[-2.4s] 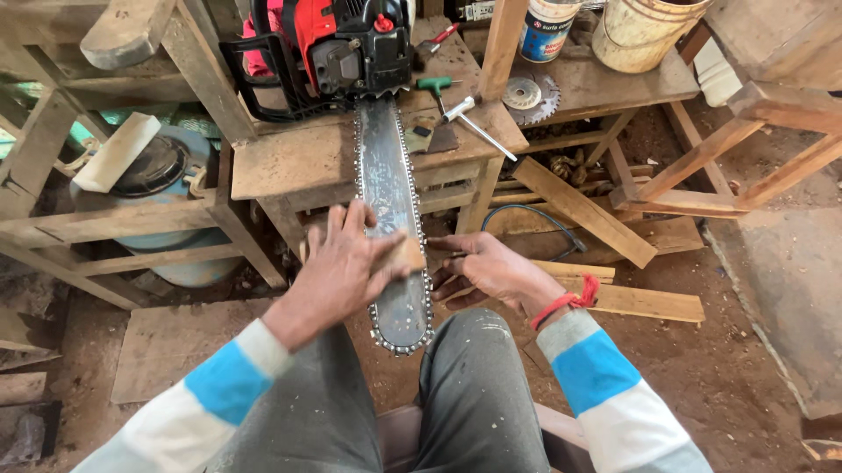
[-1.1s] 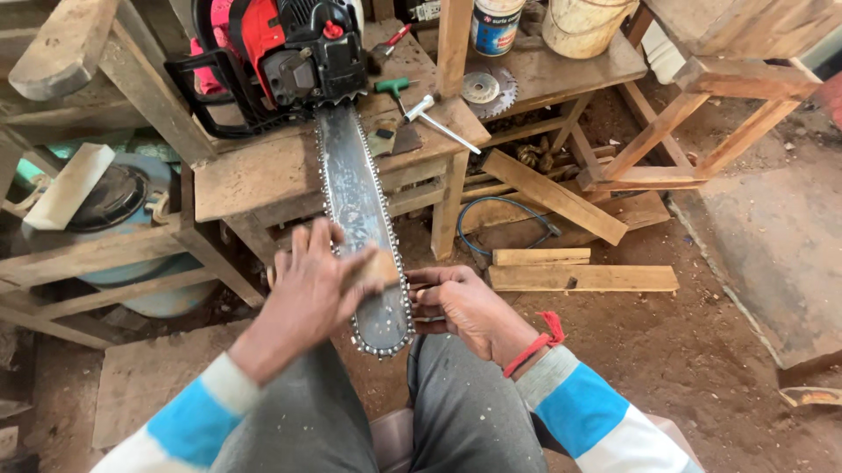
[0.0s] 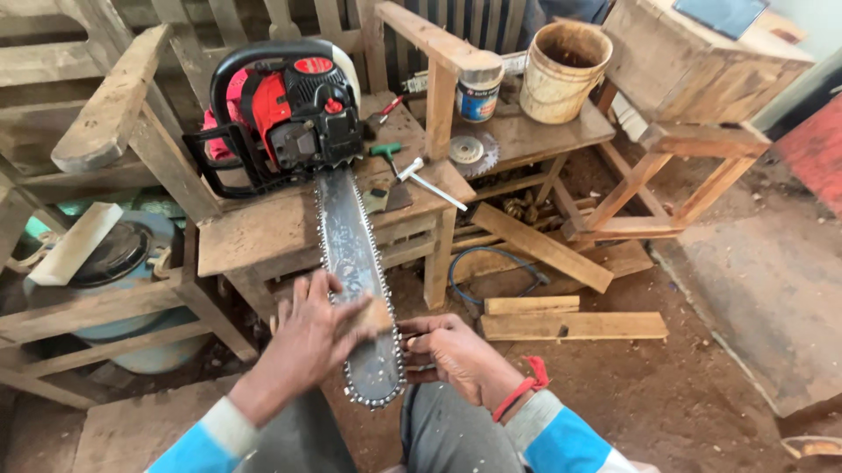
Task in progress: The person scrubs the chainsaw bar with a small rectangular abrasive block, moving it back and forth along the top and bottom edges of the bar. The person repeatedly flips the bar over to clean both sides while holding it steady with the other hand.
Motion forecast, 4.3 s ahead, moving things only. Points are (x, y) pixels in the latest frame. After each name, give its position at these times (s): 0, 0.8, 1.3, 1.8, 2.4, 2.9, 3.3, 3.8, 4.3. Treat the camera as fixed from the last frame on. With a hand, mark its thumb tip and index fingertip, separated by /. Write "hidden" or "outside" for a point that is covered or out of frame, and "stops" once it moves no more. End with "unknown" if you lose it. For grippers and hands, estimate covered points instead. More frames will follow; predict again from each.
small tan abrasive block: (372, 317) (360, 305) (423, 273) (447, 282) (463, 288) (471, 294) (471, 293) (469, 305) (446, 279)
red and black chainsaw: (324, 160) (320, 163) (332, 161) (358, 162) (363, 159) (366, 161) stops
left hand: (372, 343)/(371, 303) (367, 327)/(349, 277) (442, 299)/(398, 254) (451, 310)/(434, 259) (460, 305)/(450, 270) (471, 306)/(458, 273) (468, 313)/(456, 280) (464, 310)/(451, 273) (455, 304)/(447, 266)
right hand: (410, 348)/(387, 336) (394, 340)/(388, 340) (464, 314)/(468, 319) (503, 290)/(493, 300) (498, 312)/(480, 291) (499, 316)/(481, 293) (503, 318)/(482, 299) (504, 306)/(482, 292) (525, 297)/(511, 281)

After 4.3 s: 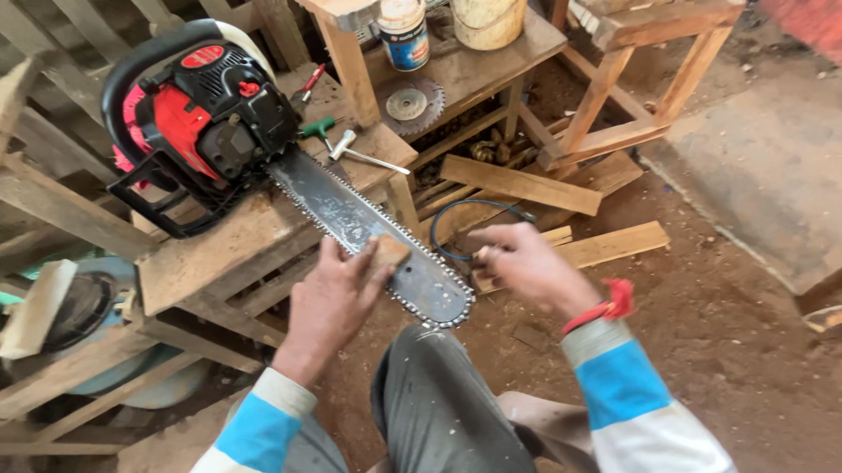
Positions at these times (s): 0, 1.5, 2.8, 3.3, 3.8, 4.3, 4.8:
small tan abrasive block: (388, 255) (408, 254) (407, 250) (408, 254) (426, 272) (416, 256) (400, 249)
left hand: (402, 278)/(388, 240) (408, 272)/(393, 240) (416, 272)/(398, 237) (413, 273)/(393, 239) (421, 285)/(404, 247) (417, 276)/(397, 239) (410, 273)/(391, 238)
right hand: (483, 252)/(468, 236) (466, 276)/(444, 260) (464, 270)/(445, 262) stops

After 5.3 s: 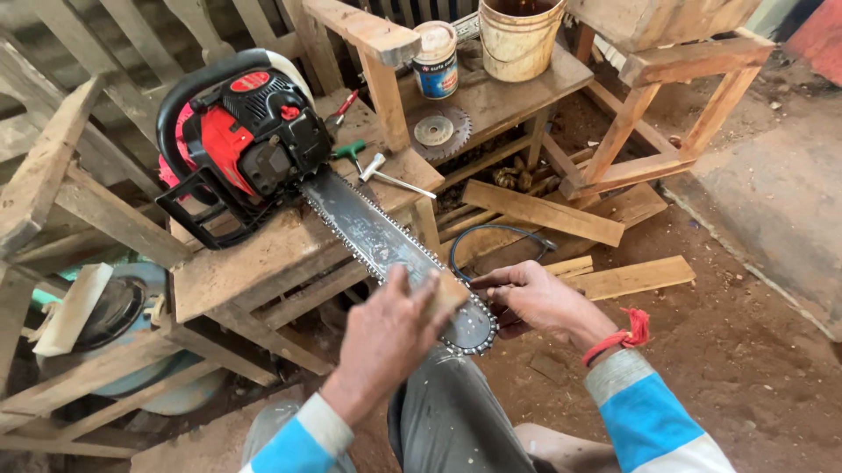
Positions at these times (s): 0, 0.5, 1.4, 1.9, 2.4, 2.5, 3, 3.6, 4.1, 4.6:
small tan abrasive block: (447, 294) (448, 295) (456, 306) (431, 265) (437, 274) (447, 289) (466, 307) (462, 310) (454, 295) (459, 304)
red and black chainsaw: (299, 176) (299, 169) (298, 171) (295, 158) (293, 165) stops
left hand: (447, 304)/(429, 261) (446, 308)/(425, 269) (451, 315)/(432, 275) (442, 288)/(424, 250) (443, 300)/(424, 257) (448, 310)/(430, 266) (461, 317)/(444, 278) (464, 317)/(445, 274) (457, 322)/(442, 278) (457, 315)/(440, 270)

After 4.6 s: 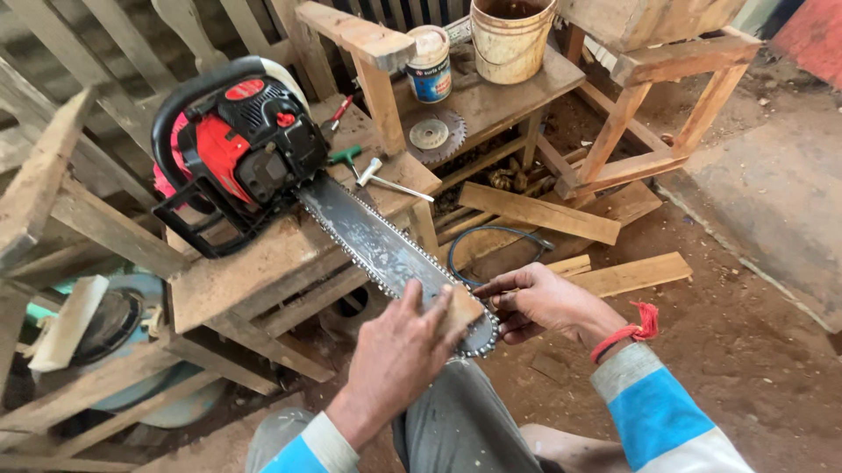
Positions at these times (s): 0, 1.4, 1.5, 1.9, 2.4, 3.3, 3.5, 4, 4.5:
small tan abrasive block: (462, 309) (469, 313) (452, 287) (462, 305) (461, 308) (457, 305) (445, 288) (417, 268) (437, 282)
left hand: (461, 320)/(442, 276) (466, 322)/(448, 286) (458, 323)/(440, 286) (459, 322)/(449, 283) (461, 318)/(441, 286) (470, 315)/(444, 282) (449, 310)/(430, 276) (430, 291)/(412, 269) (438, 299)/(421, 267)

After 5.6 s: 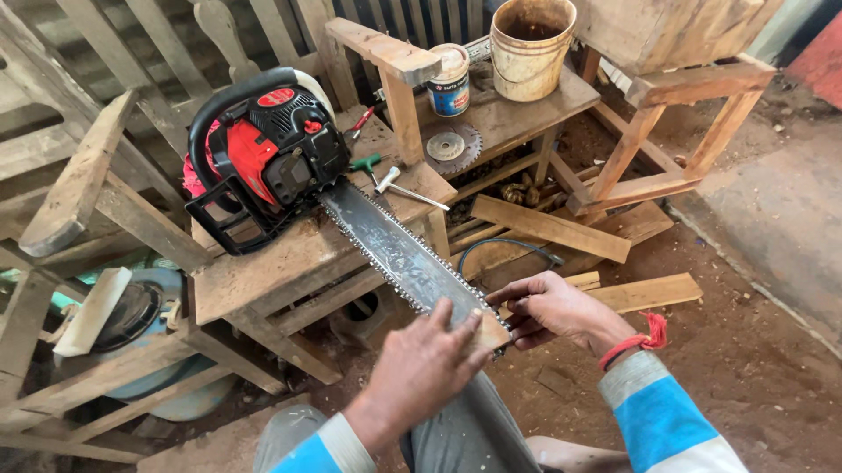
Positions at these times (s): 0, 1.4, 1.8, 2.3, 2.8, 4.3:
small tan abrasive block: (488, 334) (462, 296) (481, 316) (466, 298) (486, 332) (483, 306)
left hand: (488, 345)/(471, 306) (462, 312)/(448, 293) (477, 333)/(461, 299) (473, 330)/(458, 296) (485, 340)/(472, 298) (479, 334)/(469, 291)

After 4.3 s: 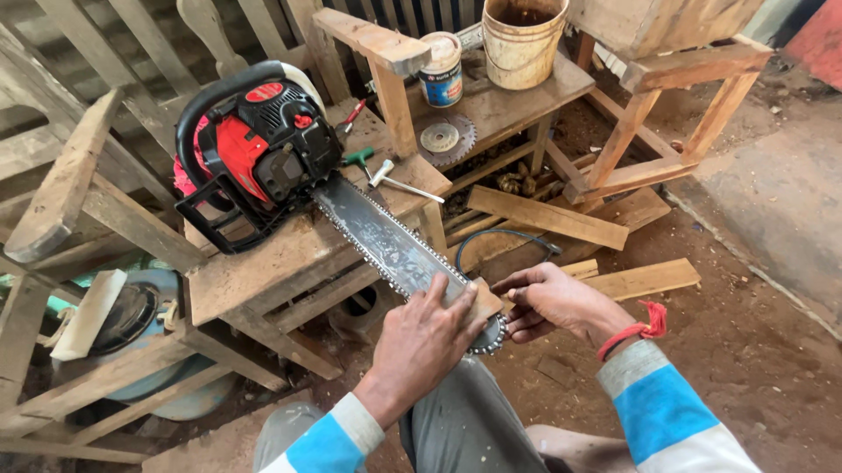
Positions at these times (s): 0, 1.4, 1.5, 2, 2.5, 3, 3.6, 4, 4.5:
small tan abrasive block: (480, 302) (479, 320) (460, 286) (435, 278) (455, 297) (464, 306) (457, 296) (456, 299) (431, 272)
left hand: (476, 331)/(465, 288) (473, 330)/(459, 299) (471, 311)/(453, 286) (444, 292)/(425, 280) (450, 310)/(438, 296) (460, 316)/(447, 306) (457, 313)/(442, 288) (457, 316)/(444, 292) (442, 288)/(427, 270)
right hand: (512, 293)/(494, 294) (507, 292)/(490, 298) (509, 295)/(492, 300) (507, 295)/(491, 299) (503, 293)/(486, 297) (503, 293)/(484, 296) (499, 275)/(489, 288) (513, 246)/(487, 281) (515, 244)/(490, 280)

